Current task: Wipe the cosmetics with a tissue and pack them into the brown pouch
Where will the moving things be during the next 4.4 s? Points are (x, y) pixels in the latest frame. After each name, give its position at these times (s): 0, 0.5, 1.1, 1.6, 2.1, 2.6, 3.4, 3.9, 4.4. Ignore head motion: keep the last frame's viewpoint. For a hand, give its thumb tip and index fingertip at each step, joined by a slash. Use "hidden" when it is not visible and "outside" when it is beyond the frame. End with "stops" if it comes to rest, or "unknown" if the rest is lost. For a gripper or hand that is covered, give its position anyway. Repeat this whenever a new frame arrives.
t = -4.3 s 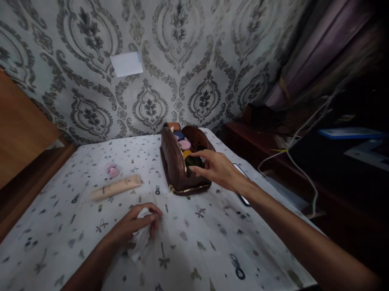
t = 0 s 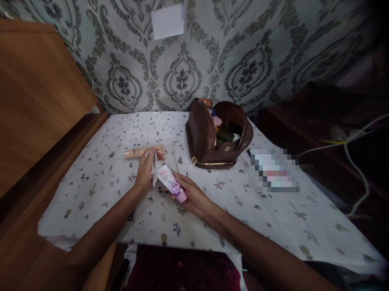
white tissue: (154, 166) (169, 174) (168, 181) (194, 194) (166, 181) (182, 189) (170, 185) (184, 191) (169, 173)
pink and white cream tube: (172, 184) (177, 186) (180, 185) (174, 181) (181, 186) (186, 189) (183, 187) (183, 182) (183, 178)
left hand: (151, 149)/(158, 151) (173, 167)/(171, 159) (168, 177)/(174, 171) (192, 192)/(197, 189) (163, 177)/(167, 176) (179, 185)/(183, 181) (166, 182)/(170, 176) (179, 191)/(186, 182) (168, 171)/(170, 163)
right hand: (171, 176)/(168, 175) (176, 179)/(171, 168) (186, 194)/(186, 187) (195, 196)/(197, 192) (187, 194)/(191, 192) (188, 193)/(191, 191) (189, 193)/(187, 185) (189, 190)/(188, 187) (190, 187)/(189, 181)

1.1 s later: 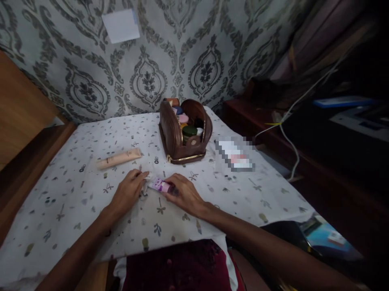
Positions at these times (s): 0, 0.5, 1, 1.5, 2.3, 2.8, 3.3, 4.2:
white tissue: (145, 184) (170, 190) (144, 184) (160, 188) (148, 187) (160, 190) (144, 175) (150, 175)
pink and white cream tube: (159, 185) (154, 182) (158, 185) (164, 187) (160, 186) (158, 182) (158, 178) (161, 177)
left hand: (144, 180)/(150, 172) (167, 189)/(172, 185) (140, 181)/(145, 178) (155, 186)/(160, 180) (143, 185)/(148, 179) (155, 191)/(161, 180) (142, 173)/(145, 166) (148, 173)/(153, 166)
right hand: (163, 192)/(163, 186) (173, 192)/(173, 188) (164, 192)/(168, 189) (165, 191)/(167, 188) (166, 191)/(163, 184) (164, 188)/(164, 185) (165, 184)/(165, 179) (168, 184)/(166, 178)

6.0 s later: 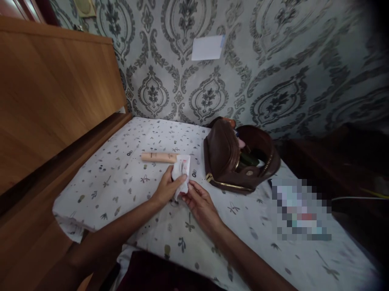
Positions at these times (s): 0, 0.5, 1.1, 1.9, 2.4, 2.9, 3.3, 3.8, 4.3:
white tissue: (177, 178) (171, 175) (173, 180) (184, 184) (179, 185) (182, 177) (184, 187) (181, 186) (185, 193)
pink and white cream tube: (184, 171) (182, 182) (181, 190) (204, 181) (193, 186) (201, 181) (203, 182) stops
left hand: (188, 173)/(184, 170) (174, 162)/(181, 177) (180, 166)/(179, 176) (188, 179)/(183, 171) (180, 169)/(178, 187) (195, 188)/(185, 168) (193, 190)/(191, 178) (190, 187)/(185, 189) (192, 192)/(190, 187)
right hand: (188, 186)/(184, 182) (180, 195)/(175, 192) (180, 200)/(173, 196) (188, 192)/(191, 187) (193, 189)/(189, 189) (199, 183)/(196, 184) (199, 184)/(194, 184) (195, 188)/(193, 179) (196, 186)/(186, 178)

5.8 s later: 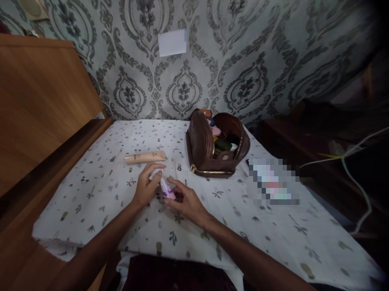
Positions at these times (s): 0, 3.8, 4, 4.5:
white tissue: (156, 174) hidden (163, 186) (164, 183)
pink and white cream tube: (166, 188) hidden hidden (223, 129)
right hand: (164, 201)/(164, 180) (225, 127)/(223, 127) (225, 126)/(223, 127) (238, 114)/(235, 117)

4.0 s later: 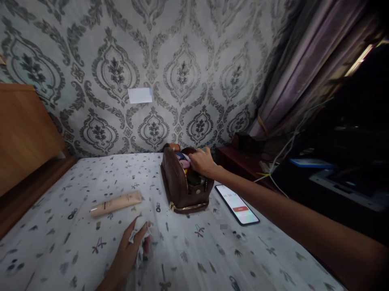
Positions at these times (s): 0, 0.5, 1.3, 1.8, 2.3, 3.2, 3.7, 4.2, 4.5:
white tissue: (140, 241) (140, 237) (120, 205) (124, 225) (112, 235) hidden hidden hidden hidden
beige cosmetic tube: (116, 204) (116, 204) (128, 199) (134, 228) (139, 239) (148, 246) (147, 247) (149, 248) (143, 250)
left hand: (149, 221)/(146, 222) (150, 221)/(148, 226) (116, 209)/(120, 196) (131, 210)/(125, 204) (115, 224)/(117, 208) (135, 237)/(135, 235) (130, 240)/(131, 236) (142, 238)/(137, 238) (123, 230)/(118, 238)
right hand: (191, 160)/(190, 161) (198, 151)/(197, 152) (193, 204)/(186, 201) (136, 219)/(131, 212) (149, 247)/(144, 231) (158, 254)/(160, 246) (157, 255)/(155, 230) (157, 256)/(158, 213) (155, 258)/(155, 244)

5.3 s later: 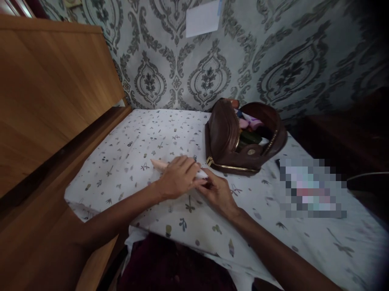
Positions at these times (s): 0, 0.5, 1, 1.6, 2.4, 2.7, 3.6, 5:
white tissue: (200, 175) (163, 173) (201, 182) (158, 178) (196, 185) (159, 180) hidden hidden
beige cosmetic tube: (165, 167) (180, 176) (162, 175) (176, 179) (158, 177) (176, 185) stops
left hand: (203, 178)/(195, 168) (171, 183)/(165, 169) (205, 187)/(199, 175) (163, 184)/(162, 171) (203, 189)/(201, 170) (163, 183)/(164, 172) (171, 191)/(171, 178) (160, 189)/(157, 179)
right hand: (193, 181)/(193, 174) (190, 184)/(187, 171) (193, 186)/(193, 161) (189, 186)/(189, 170) (191, 187)/(186, 179) (187, 191)/(187, 184) stops

